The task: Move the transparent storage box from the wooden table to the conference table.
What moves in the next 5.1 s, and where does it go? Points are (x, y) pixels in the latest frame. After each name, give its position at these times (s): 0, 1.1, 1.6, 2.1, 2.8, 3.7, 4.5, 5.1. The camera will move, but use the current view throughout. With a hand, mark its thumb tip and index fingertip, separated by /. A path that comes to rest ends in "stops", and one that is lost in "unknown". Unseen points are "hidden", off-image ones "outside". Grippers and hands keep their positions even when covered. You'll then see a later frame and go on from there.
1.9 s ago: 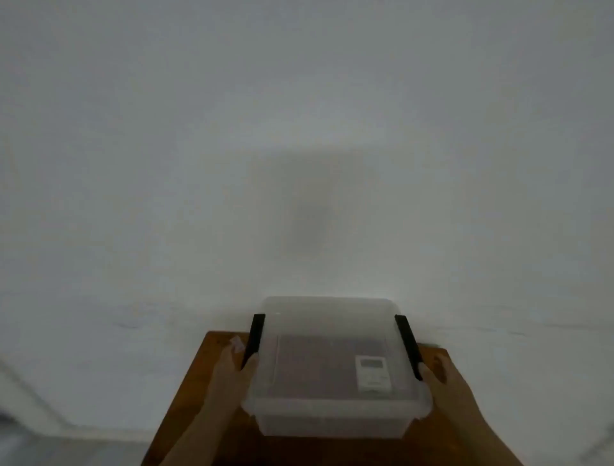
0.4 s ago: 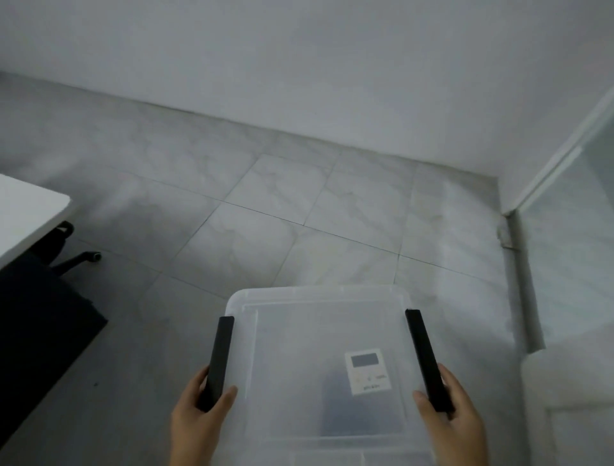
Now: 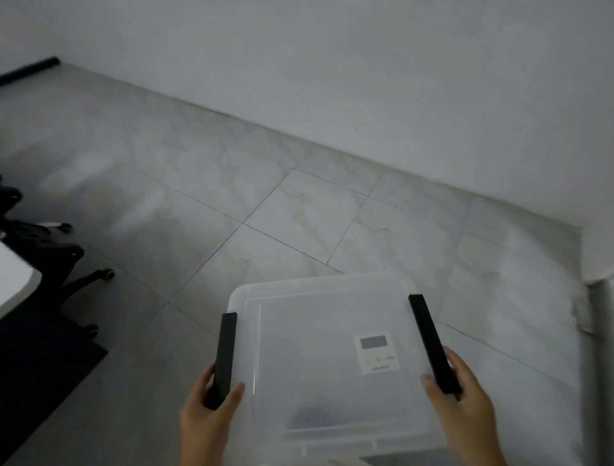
transparent storage box with black latches: (334, 377) (254, 95) (174, 65) (117, 48) (44, 35) outside outside outside
transparent box lid: (332, 363) (251, 89) (169, 59) (112, 42) (40, 31) outside outside outside
white digital hygrometer: (377, 353) (263, 85) (180, 57) (122, 42) (53, 31) outside outside outside
left hand: (244, 385)/(223, 358) (226, 108)/(211, 109) (148, 75)/(135, 77) (94, 57)/(83, 59) (20, 40)/(10, 40) outside outside outside
right hand: (417, 376)/(433, 345) (281, 83)/(280, 76) (197, 55)/(196, 50) (137, 39)/(136, 35) (66, 30)/(69, 28) outside outside outside

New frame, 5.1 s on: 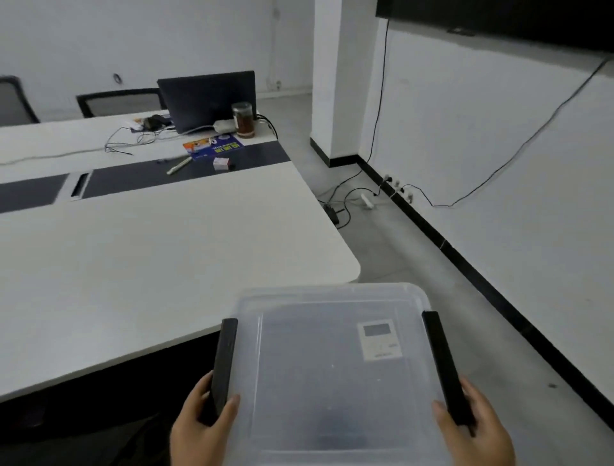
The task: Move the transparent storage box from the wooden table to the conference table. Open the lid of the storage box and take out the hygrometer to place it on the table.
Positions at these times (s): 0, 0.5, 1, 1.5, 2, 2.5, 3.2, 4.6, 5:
transparent storage box with black latches: (336, 389) (253, 258) (231, 247) (236, 242) stops
transparent box lid: (336, 378) (243, 228) (218, 218) (216, 213) (216, 213) (216, 213) (216, 213) (43, 313) (47, 293)
white digital hygrometer: (380, 340) (268, 204) (244, 203) (247, 205) (247, 205) hidden hidden hidden hidden
left hand: (239, 396)/(217, 369) (174, 259)/(154, 250) (170, 223)/(147, 234) (213, 202)/(215, 219) (213, 194)/(202, 188) (162, 227)/(137, 223) (135, 232)/(114, 233) (28, 348)/outside (41, 302)/outside
right hand: (425, 404)/(445, 377) (307, 224)/(314, 206) (274, 218)/(282, 210) (270, 199)/(282, 198) (280, 202)/(287, 203) (223, 191)/(231, 197) (227, 208)/(239, 199) (75, 279)/(88, 260) (75, 240)/(87, 231)

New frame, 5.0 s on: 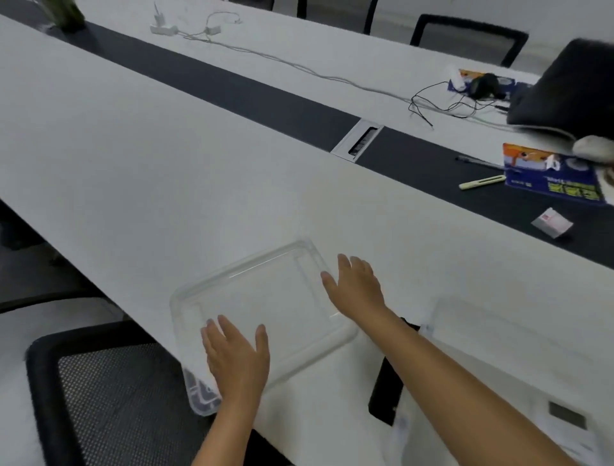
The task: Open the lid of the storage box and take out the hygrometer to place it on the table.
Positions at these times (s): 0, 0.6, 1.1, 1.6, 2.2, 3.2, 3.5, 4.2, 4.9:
white digital hygrometer: hidden (556, 428) (543, 413) (613, 460) (593, 455) (580, 434) (582, 420) (505, 242) (501, 238)
left hand: (258, 327)/(215, 317) (429, 335)/(417, 296) (428, 331)/(417, 296) outside/(613, 404) outside/(608, 430) (548, 418)/(566, 411) (538, 400)/(566, 389) (471, 300)/(462, 295) (404, 287)/(389, 267)
right hand: (325, 271)/(340, 252) (559, 448)/(553, 387) (535, 424)/(542, 373) outside/(584, 460) outside/(581, 464) outside/(574, 433) outside/(593, 417) (519, 243)/(523, 234) (452, 236)/(468, 228)

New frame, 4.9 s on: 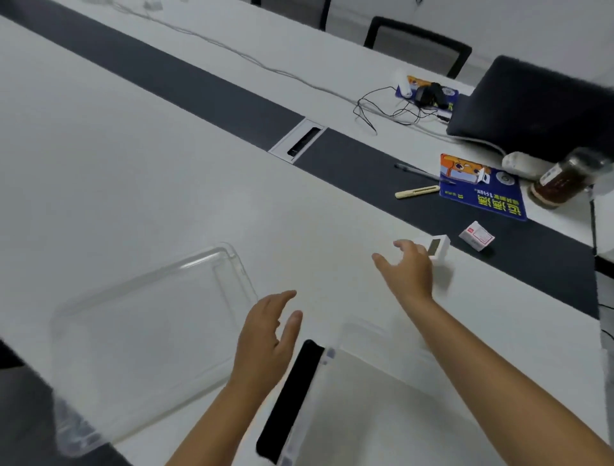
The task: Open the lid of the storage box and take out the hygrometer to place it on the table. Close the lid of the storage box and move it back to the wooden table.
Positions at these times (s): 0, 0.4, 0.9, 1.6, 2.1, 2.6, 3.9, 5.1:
transparent box lid: (153, 344) (150, 345) (152, 308) outside outside outside outside outside
left hand: (300, 312)/(298, 286) (97, 403)/(53, 400) (69, 369)/(40, 367) (338, 391)/(311, 395) (323, 400)/(305, 448) (342, 368)/(327, 412) outside/(464, 368) (332, 436)/(321, 430)
right hand: (374, 252)/(393, 242) (223, 309)/(249, 290) (258, 263)/(278, 244) outside outside outside outside outside/(459, 404)

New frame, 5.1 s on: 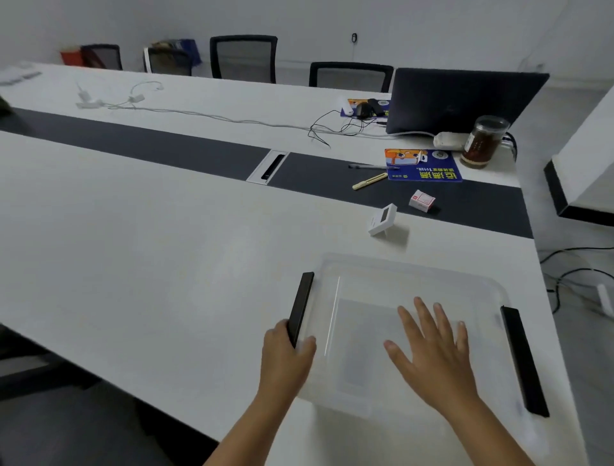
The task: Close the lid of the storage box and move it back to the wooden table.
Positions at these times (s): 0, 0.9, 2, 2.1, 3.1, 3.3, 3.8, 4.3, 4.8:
transparent storage box with black latches: (413, 354) (413, 354) outside outside hidden hidden hidden outside outside
transparent box lid: (413, 343) (413, 343) (374, 438) outside hidden hidden hidden outside outside
left hand: (314, 338)/(304, 333) (323, 330)/(306, 317) outside outside unknown
right hand: (401, 352)/(399, 299) (386, 329)/(399, 328) (456, 381)/(449, 329) (426, 426)/(410, 364) unknown

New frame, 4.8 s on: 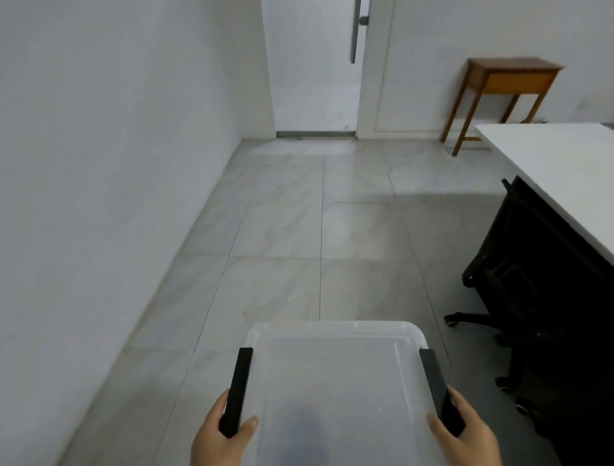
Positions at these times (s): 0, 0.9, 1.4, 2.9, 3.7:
transparent storage box with black latches: (338, 404) (325, 147) (332, 109) (459, 77) (543, 55)
transparent box lid: (338, 399) (325, 146) (332, 108) (460, 76) (544, 55)
left hand: (261, 422)/(237, 391) (296, 148)/(285, 146) (309, 107)/(304, 105) (447, 71)/(447, 71) (528, 51)/(525, 51)
right hand: (420, 416)/(435, 384) (356, 144)/(365, 141) (353, 108)/(363, 108) (473, 76)/(482, 78) (559, 55)/(570, 54)

